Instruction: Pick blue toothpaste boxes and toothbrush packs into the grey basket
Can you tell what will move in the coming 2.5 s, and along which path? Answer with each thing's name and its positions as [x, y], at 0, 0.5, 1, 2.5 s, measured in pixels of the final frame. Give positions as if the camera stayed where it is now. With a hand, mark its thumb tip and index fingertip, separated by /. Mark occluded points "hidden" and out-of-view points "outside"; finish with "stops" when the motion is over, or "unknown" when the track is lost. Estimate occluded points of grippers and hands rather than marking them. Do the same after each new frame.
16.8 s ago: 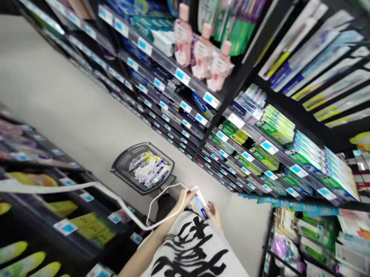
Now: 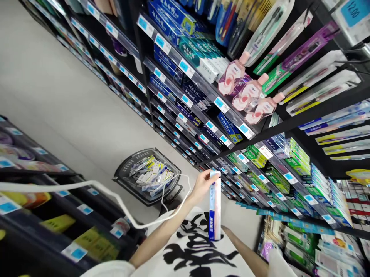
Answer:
blue and white toothbrush packs: [215, 206] [223, 195] [258, 213] [325, 210]
left hand: [220, 174]/[217, 179] [234, 167]/[229, 169] [276, 187]/[262, 186] [318, 226]/[310, 217]

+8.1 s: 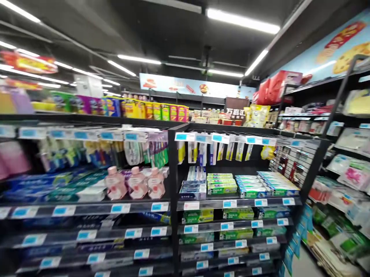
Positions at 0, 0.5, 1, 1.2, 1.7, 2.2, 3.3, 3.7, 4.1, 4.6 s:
blue and white toothbrush packs: hidden hidden [232, 235] [230, 235] [227, 230] [233, 227] [234, 227] [232, 229] stops

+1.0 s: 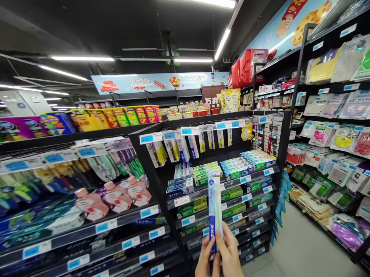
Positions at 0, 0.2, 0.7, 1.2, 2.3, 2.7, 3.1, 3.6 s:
blue and white toothbrush packs: [215, 212] [216, 213] [214, 210] [218, 206] [220, 206] [218, 208] stops
right hand: [217, 230]/[211, 225] [217, 228]/[210, 223] [222, 224]/[216, 220] [224, 222]/[212, 225] stops

